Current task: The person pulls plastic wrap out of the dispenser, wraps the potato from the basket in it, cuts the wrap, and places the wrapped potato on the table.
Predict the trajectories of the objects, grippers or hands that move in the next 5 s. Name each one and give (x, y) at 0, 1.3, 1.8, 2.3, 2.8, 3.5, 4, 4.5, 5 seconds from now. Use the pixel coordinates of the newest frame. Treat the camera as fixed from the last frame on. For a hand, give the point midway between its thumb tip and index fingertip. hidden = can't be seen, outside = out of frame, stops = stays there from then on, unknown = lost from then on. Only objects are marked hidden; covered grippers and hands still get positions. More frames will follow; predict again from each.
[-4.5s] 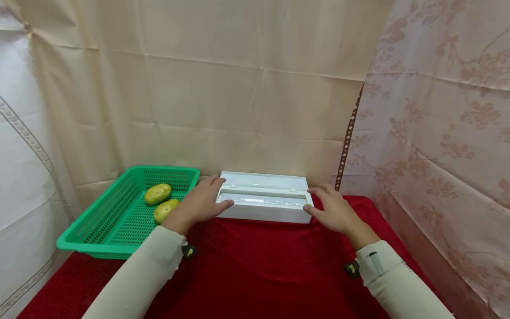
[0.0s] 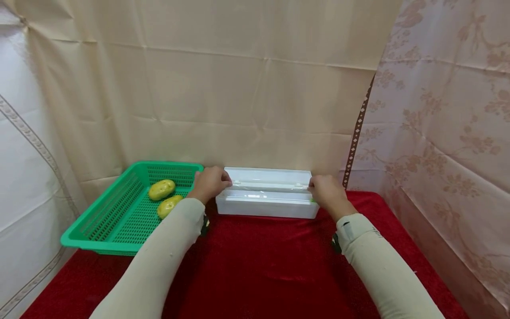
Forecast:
clear plastic wrap: (268, 192) (268, 181) (269, 175) (269, 170) (271, 165) (272, 168) (272, 183) (272, 218) (269, 248)
left hand: (232, 184) (225, 166) (223, 156) (218, 147) (219, 139) (210, 146) (203, 174) (200, 237) (202, 295)
right hand: (310, 190) (320, 172) (324, 161) (327, 150) (335, 142) (347, 150) (355, 177) (354, 247) (336, 307)

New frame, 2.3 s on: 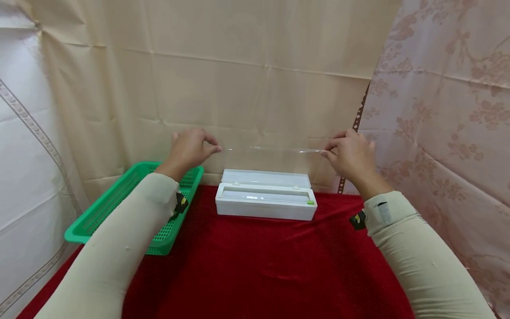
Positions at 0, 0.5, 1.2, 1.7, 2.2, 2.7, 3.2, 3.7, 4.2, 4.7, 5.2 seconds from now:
clear plastic wrap: (268, 172) (269, 167) (271, 170) (270, 183) (270, 216) (267, 246) (265, 247) (263, 257) stops
left hand: (220, 148) (220, 140) (212, 147) (205, 173) (202, 232) (202, 289) (212, 300) (209, 304) (209, 299) (212, 272) (199, 208)
right hand: (324, 153) (331, 146) (342, 154) (349, 178) (346, 243) (330, 302) (318, 303) (316, 311) (316, 299) (308, 263) (304, 255)

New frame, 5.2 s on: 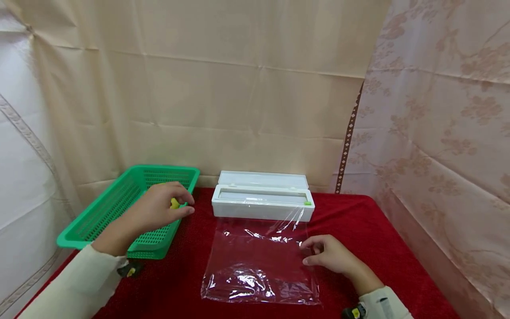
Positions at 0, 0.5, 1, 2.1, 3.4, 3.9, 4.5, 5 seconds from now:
yellow potato: (174, 205) (174, 205) (174, 205) (165, 208) (167, 194) (169, 179) (180, 181) (192, 192)
left hand: (194, 209) (175, 170) (170, 180) (172, 202) (172, 189) (174, 178) (181, 181) (193, 192)

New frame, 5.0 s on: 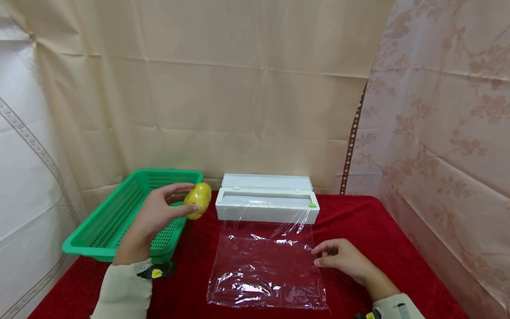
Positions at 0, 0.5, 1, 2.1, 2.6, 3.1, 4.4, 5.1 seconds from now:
clear plastic wrap: (266, 258) (266, 258) (266, 258) (266, 258) (266, 258) (266, 258) (267, 251) (268, 244)
yellow potato: (197, 201) (212, 208) (240, 225) (269, 261) (270, 268) (270, 267) stops
left hand: (197, 196) (212, 205) (242, 223) (268, 257) (270, 264) (270, 261) (223, 299) (226, 275)
right hand: (314, 257) (315, 256) (315, 256) (315, 255) (315, 254) (315, 253) (313, 300) (315, 277)

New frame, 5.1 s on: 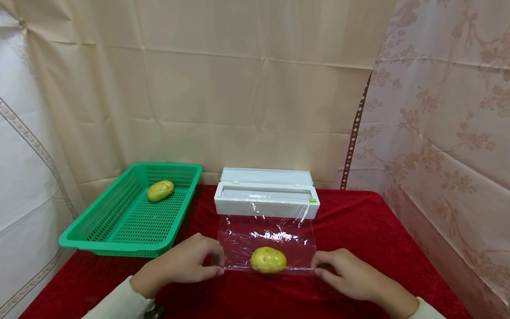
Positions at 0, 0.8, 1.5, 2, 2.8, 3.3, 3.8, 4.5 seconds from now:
yellow potato: (269, 260) (269, 260) (269, 260) (269, 260) (269, 260) (269, 258) (269, 259) (268, 249)
left hand: (224, 270) (229, 254) (230, 260) (229, 262) (232, 257) (263, 263) (262, 261) (262, 246)
right hand: (315, 274) (307, 260) (305, 263) (307, 264) (306, 262) (279, 268) (278, 262) (276, 245)

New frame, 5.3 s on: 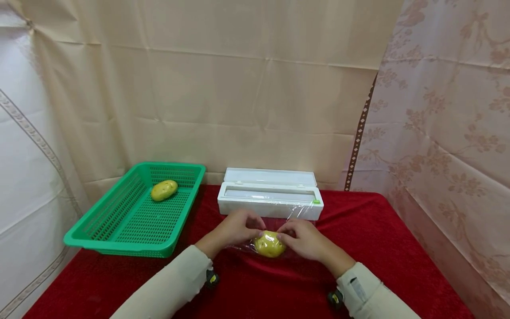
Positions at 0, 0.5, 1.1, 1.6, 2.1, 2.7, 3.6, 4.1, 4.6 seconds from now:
clear plastic wrap: (271, 227) (272, 225) (272, 220) (271, 221) (272, 221) (273, 220) (288, 227) stops
left hand: (265, 232) (269, 238) (266, 233) (266, 234) (267, 234) (268, 232) (291, 210) (309, 200) (319, 201)
right hand: (277, 237) (281, 232) (278, 238) (278, 238) (301, 213) (309, 210) (315, 199) stops

